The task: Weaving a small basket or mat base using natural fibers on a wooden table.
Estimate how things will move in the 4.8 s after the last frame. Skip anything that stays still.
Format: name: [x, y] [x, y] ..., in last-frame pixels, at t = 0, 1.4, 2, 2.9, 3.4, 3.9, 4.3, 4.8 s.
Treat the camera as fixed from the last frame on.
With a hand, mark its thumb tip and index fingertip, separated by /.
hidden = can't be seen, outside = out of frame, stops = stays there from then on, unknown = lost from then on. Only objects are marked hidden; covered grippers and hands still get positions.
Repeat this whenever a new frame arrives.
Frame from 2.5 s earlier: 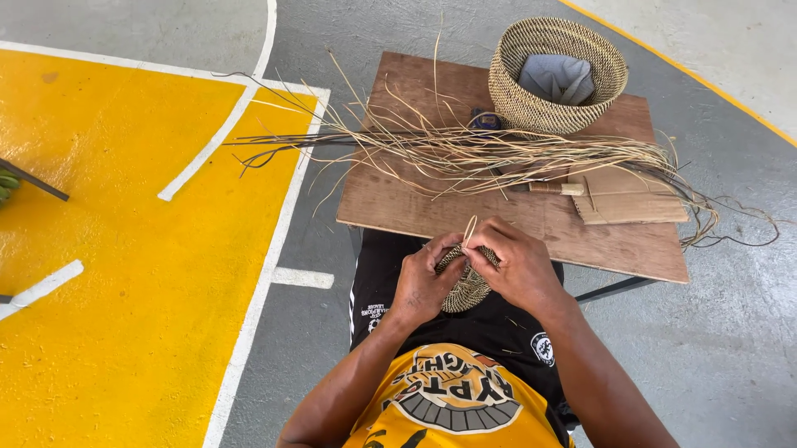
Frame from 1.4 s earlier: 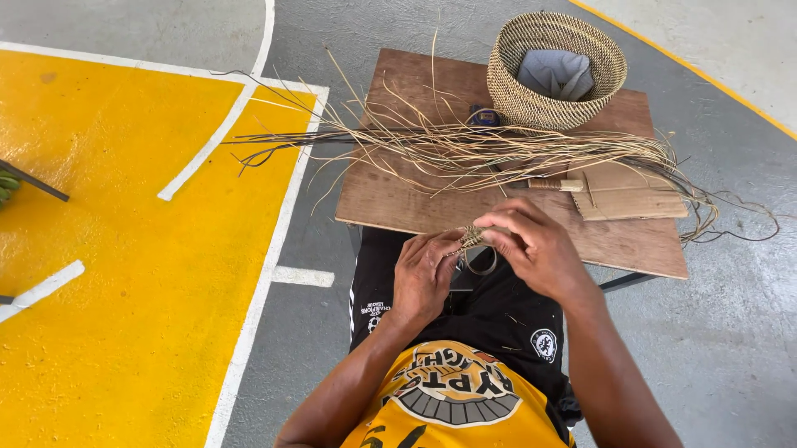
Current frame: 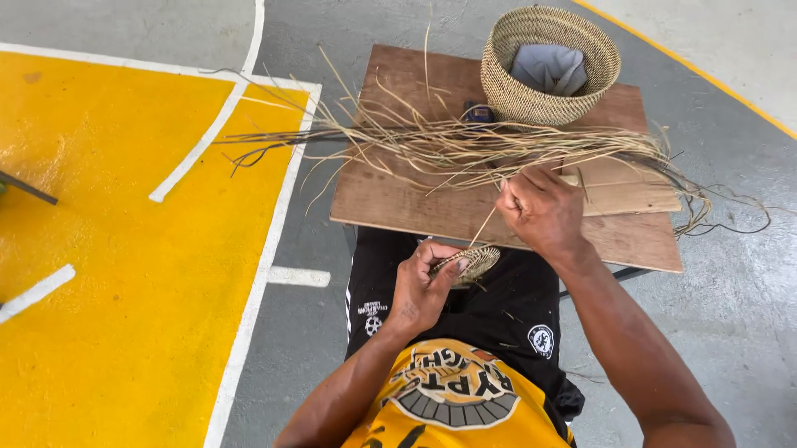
small round woven base: [468, 264] [459, 272] [457, 249] [461, 266] [462, 259] [456, 253] [457, 250] [450, 257]
left hand: [462, 262]/[460, 258] [458, 252]/[460, 237] [454, 257]/[455, 244] [462, 269]/[461, 260] [454, 264]/[449, 257] [453, 265]/[446, 254] [453, 267]/[446, 258] [454, 260]/[452, 247]
right hand: [505, 184]/[522, 202] [464, 247]/[466, 237] [494, 238]/[490, 228] [476, 265]/[471, 256] [504, 227]/[503, 217] [467, 254]/[476, 242] [466, 260]/[472, 248] [459, 240]/[458, 233]

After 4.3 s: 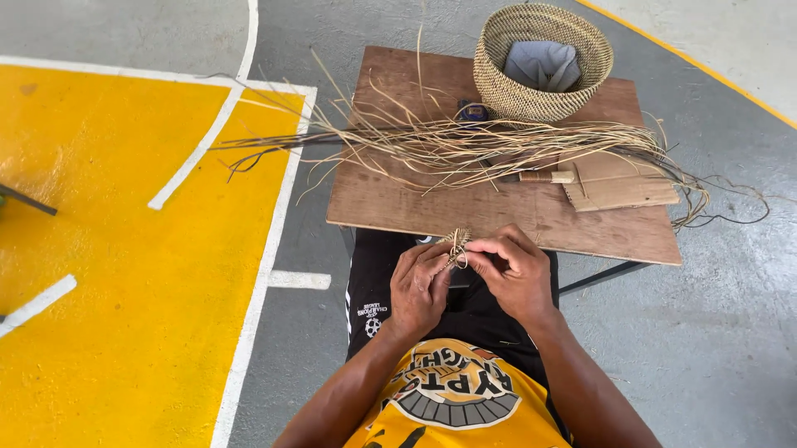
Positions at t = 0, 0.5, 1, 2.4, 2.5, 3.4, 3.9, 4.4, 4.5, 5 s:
small round woven base: [456, 248] [449, 255] [457, 251] [443, 252] [438, 246] [440, 236] [443, 222] [447, 229] stops
awl with blue and brown handle: hidden hidden hidden [485, 347] [463, 331] [463, 266] [464, 262] [465, 262] stops
left hand: [452, 265]/[445, 256] [454, 258]/[451, 245] [456, 253]/[453, 244] [432, 233]/[426, 232] [428, 231]/[420, 231] [442, 243]/[437, 229] [448, 245]/[442, 234] [439, 239]/[439, 221] [444, 241]/[445, 222] [447, 245]/[449, 226]
right hand: [466, 257]/[471, 245] [458, 237]/[457, 230] [470, 211]/[475, 201] [465, 284]/[461, 289] [449, 336]/[446, 331] [451, 276]/[453, 244] [458, 266]/[457, 243] [460, 271]/[452, 237] [461, 268]/[453, 239] [468, 268]/[459, 237]

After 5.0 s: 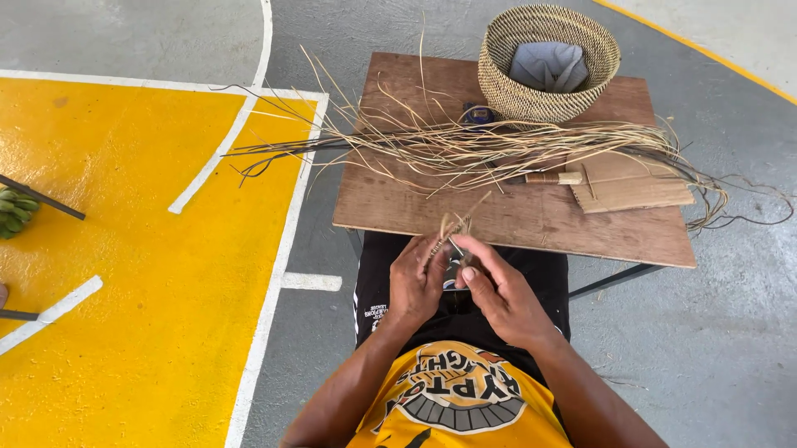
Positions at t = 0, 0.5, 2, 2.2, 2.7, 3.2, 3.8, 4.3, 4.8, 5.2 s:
small round woven base: [445, 236] [451, 235] [451, 259] [453, 261] [455, 269] [455, 279] [452, 280] [454, 269] [457, 282] [449, 267]
awl with blue and brown handle: [468, 261] [469, 262] [505, 257] [515, 265] [505, 252] [491, 251] [480, 258] [484, 254] [510, 213] [479, 247]
left hand: [446, 250]/[448, 231] [443, 251]/[448, 227] [452, 262]/[451, 239] [451, 261]/[447, 239] [453, 263]/[452, 239] [458, 267]/[453, 243] [453, 265]/[452, 241] [455, 274]/[452, 261] [454, 270]/[454, 265] [454, 268]/[451, 256]
right hand: [468, 272]/[458, 241] [461, 271]/[458, 237] [476, 249]/[465, 252] [498, 248]/[482, 261] [469, 251]/[466, 242] [461, 251]/[463, 244] [452, 260]/[454, 253] [466, 262]/[460, 256] [484, 203]/[488, 201] [454, 253]/[454, 247]

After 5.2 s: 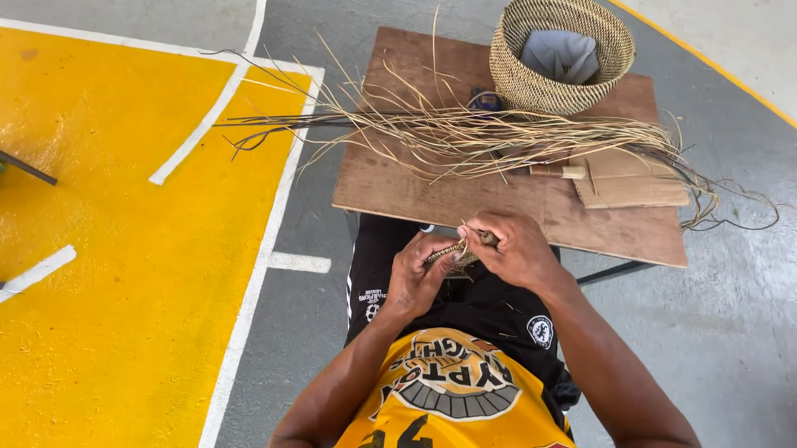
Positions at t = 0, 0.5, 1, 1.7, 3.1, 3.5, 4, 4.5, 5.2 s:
awl with blue and brown handle: [488, 238] [507, 203] [507, 237] [495, 244] [489, 223] [500, 223] [505, 232] [502, 232] [494, 240]
left hand: [459, 256]/[457, 244] [457, 252]/[455, 240] [457, 250]/[457, 227] [456, 251]/[457, 228] [459, 253]/[463, 235] [455, 247]/[456, 224] stops
right hand: [463, 241]/[463, 235] [491, 193]/[501, 197] [475, 234]/[471, 224] [464, 240]/[464, 229] [467, 221]/[482, 218] [469, 211]/[487, 224] [470, 237]/[466, 227] [468, 226]/[469, 219] [463, 232]/[469, 228]

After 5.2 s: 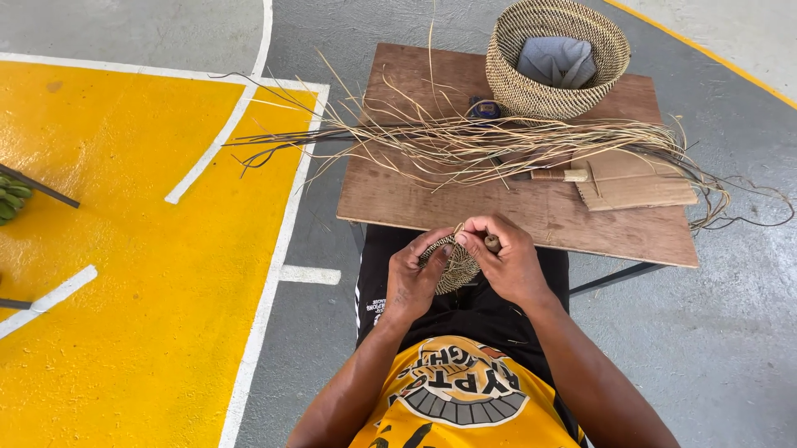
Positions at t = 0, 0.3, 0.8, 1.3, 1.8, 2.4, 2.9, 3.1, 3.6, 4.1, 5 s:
small round woven base: [453, 265] [453, 267] [452, 270] [465, 273] [464, 268] [457, 260] [457, 254] [457, 259] [457, 269] [455, 274] [469, 285]
awl with blue and brown handle: [492, 243] [492, 239] [490, 234] [487, 229] [498, 216] [480, 234] [478, 226] [486, 237] [492, 245] [490, 237] [489, 236]
left hand: [448, 250]/[452, 229] [449, 251]/[452, 231] [450, 249]/[453, 231] [456, 258]/[462, 241] [452, 253]/[457, 235] [458, 253]/[457, 242] [449, 252]/[452, 237] [450, 254]/[450, 235] [450, 255]/[451, 234] [448, 255]/[450, 234] [459, 274]/[469, 254]
right hand: [460, 236]/[466, 232] [459, 236]/[465, 232] [456, 243]/[460, 235] [474, 245]/[477, 244] [471, 222]/[471, 212] [451, 231]/[465, 235] [454, 226]/[473, 229] [453, 237]/[456, 235] [464, 254]/[460, 248] [457, 235]/[458, 232] [474, 258]/[467, 251]

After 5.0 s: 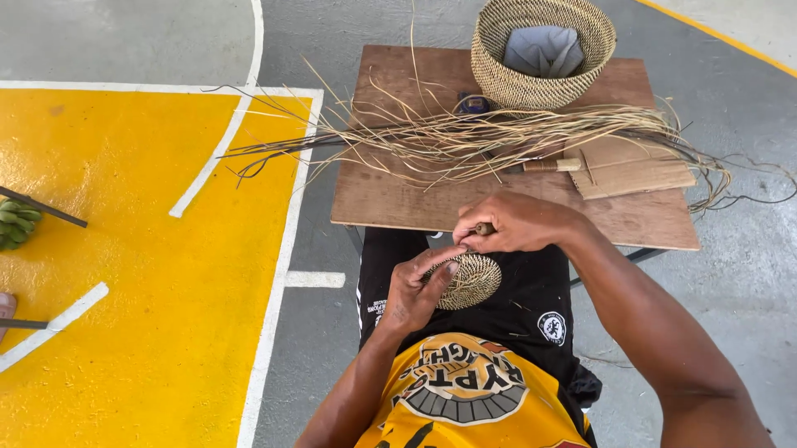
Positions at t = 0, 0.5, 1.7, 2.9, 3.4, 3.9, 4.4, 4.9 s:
small round woven base: [464, 280] [453, 258] [448, 255] [452, 277] [461, 262] [467, 276] [464, 280] [462, 282]
awl with blue and brown handle: [483, 229] [488, 227] [503, 239] [481, 246] [500, 231] [491, 244] [483, 241] [490, 244]
left hand: [454, 269]/[463, 249] [444, 253]/[445, 239] [442, 251]/[446, 233] [443, 254]/[448, 236] [448, 265]/[458, 243] [452, 284]/[466, 266] [449, 277]/[465, 262] [446, 279]/[462, 263]
right hand: [468, 252]/[462, 246] [460, 232]/[467, 228] [468, 239]/[459, 232] [451, 239]/[460, 232] [473, 237]/[467, 232] [473, 268]/[467, 265] [480, 264]/[474, 256] [473, 266]/[468, 262]

